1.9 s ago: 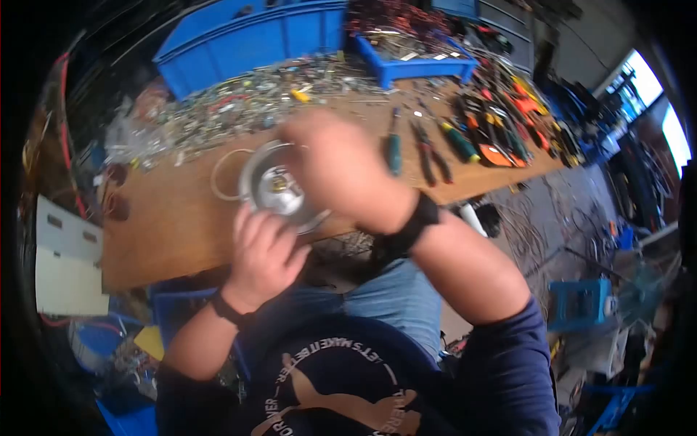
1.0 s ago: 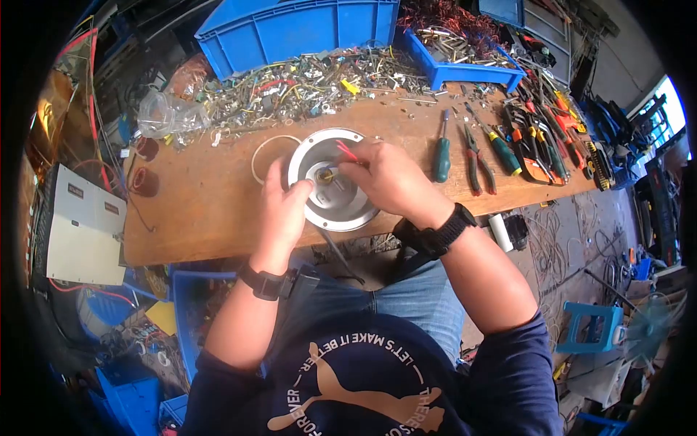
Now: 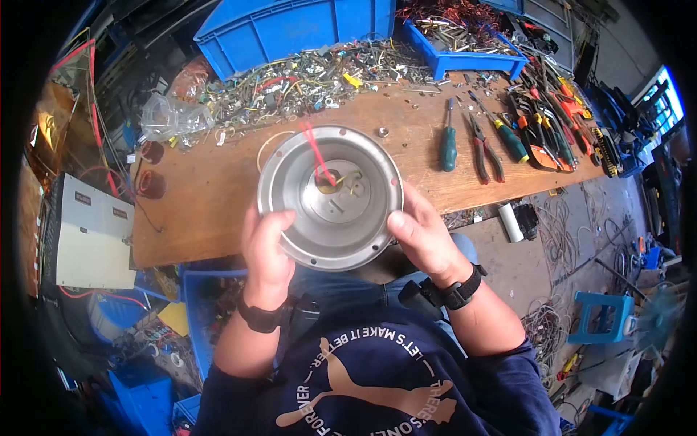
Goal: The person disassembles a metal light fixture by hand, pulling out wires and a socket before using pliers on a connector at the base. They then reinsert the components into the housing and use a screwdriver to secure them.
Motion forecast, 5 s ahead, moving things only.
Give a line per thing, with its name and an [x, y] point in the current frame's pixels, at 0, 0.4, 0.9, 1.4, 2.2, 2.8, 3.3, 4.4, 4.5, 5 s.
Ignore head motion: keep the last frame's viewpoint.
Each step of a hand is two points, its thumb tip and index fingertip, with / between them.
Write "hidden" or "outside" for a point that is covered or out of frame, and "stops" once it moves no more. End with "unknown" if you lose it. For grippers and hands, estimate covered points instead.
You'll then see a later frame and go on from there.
round steel light housing with wires and cable: [330, 197] [335, 211] [349, 204] [333, 208] [334, 215] [339, 226] [352, 244] [329, 241] [329, 239] [332, 234]
left hand: [281, 213]/[285, 180] [279, 214]/[290, 185] [283, 209]/[294, 179] [254, 213]/[287, 186] [253, 222]/[286, 189] [272, 253]/[288, 194] [316, 307]/[292, 215] [279, 255]/[285, 217] [279, 251]/[287, 217] [284, 243]/[298, 210]
right hand: [388, 217]/[370, 172] [396, 222]/[363, 193] [411, 202]/[363, 189] [411, 197]/[357, 188] [411, 202]/[359, 191] [407, 224]/[359, 205] [413, 248]/[370, 212] [383, 245]/[350, 202] [381, 241]/[351, 201] [385, 224]/[354, 204]

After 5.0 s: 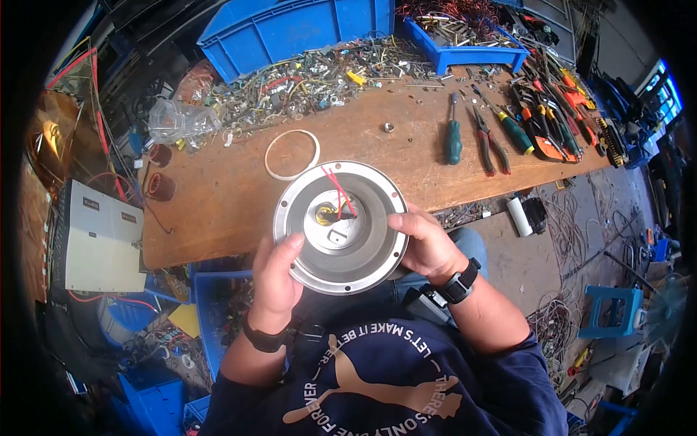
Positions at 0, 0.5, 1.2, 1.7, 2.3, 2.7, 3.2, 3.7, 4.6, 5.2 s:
round steel light housing with wires and cable: [340, 227] [333, 229] [330, 220] [350, 222] [336, 217] [338, 208] [326, 203] [332, 203] [343, 214] [337, 214]
short yellow wire piece: [341, 204] [341, 204] hidden hidden [354, 214] [334, 226] [395, 187] [439, 185] hidden hidden
left hand: [293, 236]/[306, 205] [278, 233]/[302, 207] [282, 222]/[305, 205] [316, 218]/[326, 207] [302, 216]/[317, 204] [306, 219]/[317, 212] [288, 216]/[301, 205] [287, 215]/[299, 207] [310, 226]/[311, 197] [306, 229]/[309, 197]
right hand: [392, 215]/[361, 198] [386, 216]/[357, 201] [403, 193]/[406, 163] [383, 231]/[388, 228] [372, 218]/[369, 216] [364, 227]/[356, 220] [415, 195]/[409, 188] [459, 182]/[447, 198] [375, 219]/[374, 213] [358, 218]/[358, 210]

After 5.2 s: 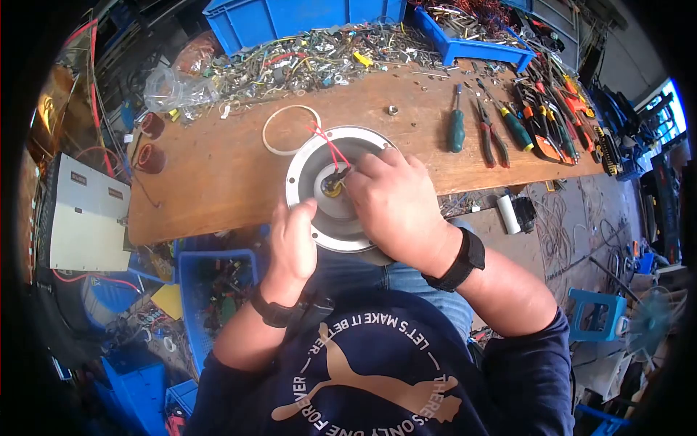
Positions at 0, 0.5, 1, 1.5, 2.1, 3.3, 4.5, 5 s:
round steel light housing with wires and cable: [340, 190] [343, 193] [357, 194] [333, 198] [340, 228] [334, 209] [297, 180] [289, 174]
left hand: [308, 203]/[311, 170] [312, 205]/[316, 174] [319, 210]/[321, 180] [283, 209]/[299, 190] [281, 227]/[302, 202] [273, 214]/[320, 199] [240, 192]/[258, 168] [245, 184]/[260, 164]
right hand: [363, 194]/[363, 186] [362, 198]/[363, 190] [348, 211]/[347, 206] [432, 175]/[432, 167] [370, 226]/[355, 200] [372, 225]/[357, 209] [356, 198]/[367, 185] [494, 144]/[508, 137]

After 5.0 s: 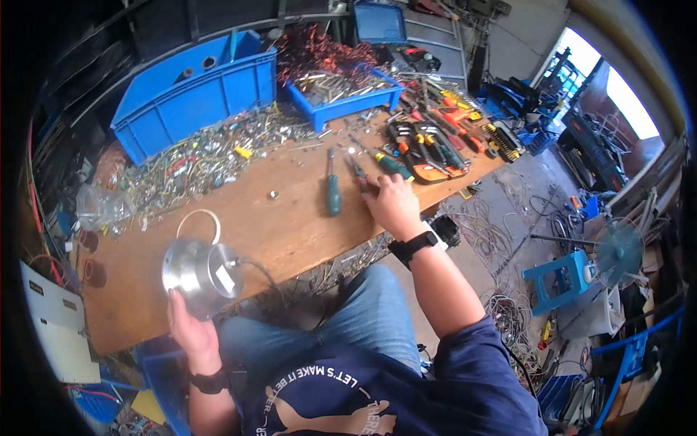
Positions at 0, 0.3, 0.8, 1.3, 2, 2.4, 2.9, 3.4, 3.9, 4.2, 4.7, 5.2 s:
round steel light housing with wires and cable: [200, 277] [204, 275] [210, 273] [207, 264] [222, 270] [220, 271] [210, 265] [218, 271] [215, 272] [208, 269] [213, 270] [219, 270]
red and grey needle-nose pliers: [362, 178] [363, 177] [378, 177] [314, 290] [287, 286] [284, 284] [284, 285] [279, 286] [278, 281] stops
left hand: [170, 292]/[177, 273] [177, 282]/[186, 269] [179, 282]/[188, 269] [176, 277]/[184, 263] [206, 296]/[204, 276] [209, 300]/[205, 277] [176, 289]/[184, 264] [179, 280]/[193, 258] [177, 280]/[191, 258] [178, 290]/[186, 265] [198, 297]/[196, 277] [197, 293]/[200, 270]
right hand: [368, 195]/[382, 183] [367, 197]/[385, 188] [389, 175]/[377, 181] [327, 323]/[308, 304] [299, 320]/[284, 288] [287, 314]/[286, 285] [285, 307]/[279, 309] [280, 314]/[272, 296] [285, 315]/[277, 287] [287, 314]/[282, 285] [289, 312]/[282, 284] [294, 305]/[294, 271]

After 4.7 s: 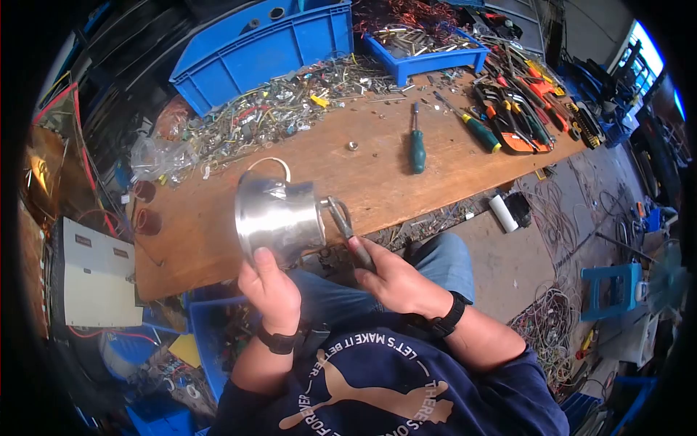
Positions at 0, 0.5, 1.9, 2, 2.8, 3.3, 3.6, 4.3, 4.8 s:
round steel light housing with wires and cable: [278, 220] [285, 220] [291, 219] [289, 219] [271, 211] [289, 223] [293, 226] [289, 223] [283, 214]
red and grey needle-nose pliers: [351, 240] [352, 237] [353, 239] [353, 239] [352, 240] [362, 244] [363, 244] [362, 246] [365, 250]
left hand: [257, 248]/[257, 226] [257, 244]/[263, 219] [263, 242]/[273, 215] [258, 242]/[269, 215] [236, 237]/[245, 208] [245, 223]/[267, 200] [249, 224]/[274, 206] [250, 221]/[269, 201] [259, 228]/[269, 212]
right hand: [358, 273]/[354, 242] [364, 265]/[368, 229] [364, 267]/[366, 240] [363, 265]/[365, 239] [365, 276]/[361, 240] [376, 280]/[368, 243] [375, 279]/[366, 246] [373, 275]/[366, 247] [376, 281]/[365, 252]

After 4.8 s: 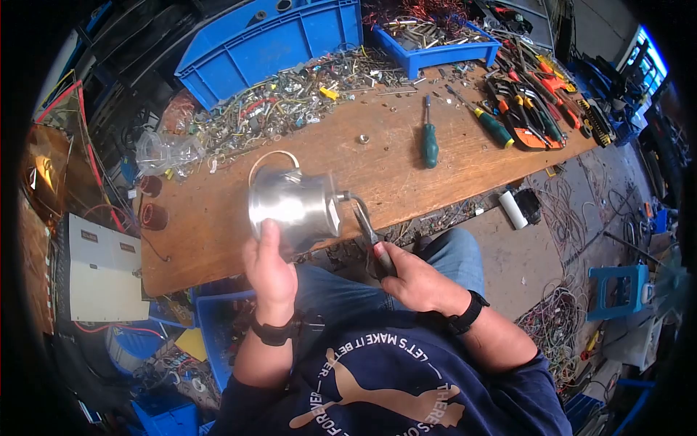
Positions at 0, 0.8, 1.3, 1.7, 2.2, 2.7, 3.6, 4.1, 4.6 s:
round steel light housing with wires and cable: [292, 209] [354, 228] [370, 228] [381, 232] [385, 232] [343, 217] [364, 227] [368, 224] [320, 205]
red and grey needle-nose pliers: [376, 246] [392, 301] hidden hidden hidden [382, 290] [446, 243] [458, 230] [482, 212]
left hand: [267, 224]/[278, 207] [364, 297]/[349, 288] [381, 296]/[368, 289] [388, 292]/[379, 290] [389, 291]/[380, 291] [361, 277]/[351, 271] [365, 272]/[359, 273] [367, 270]/[363, 271] [338, 242]/[314, 251]
right hand: [387, 278]/[376, 248] [395, 285]/[379, 269] [397, 284]/[380, 270] [391, 289]/[379, 256] [393, 287]/[383, 258] [392, 277]/[371, 273] [450, 266]/[444, 256] [461, 255]/[456, 238] [477, 239]/[483, 216]

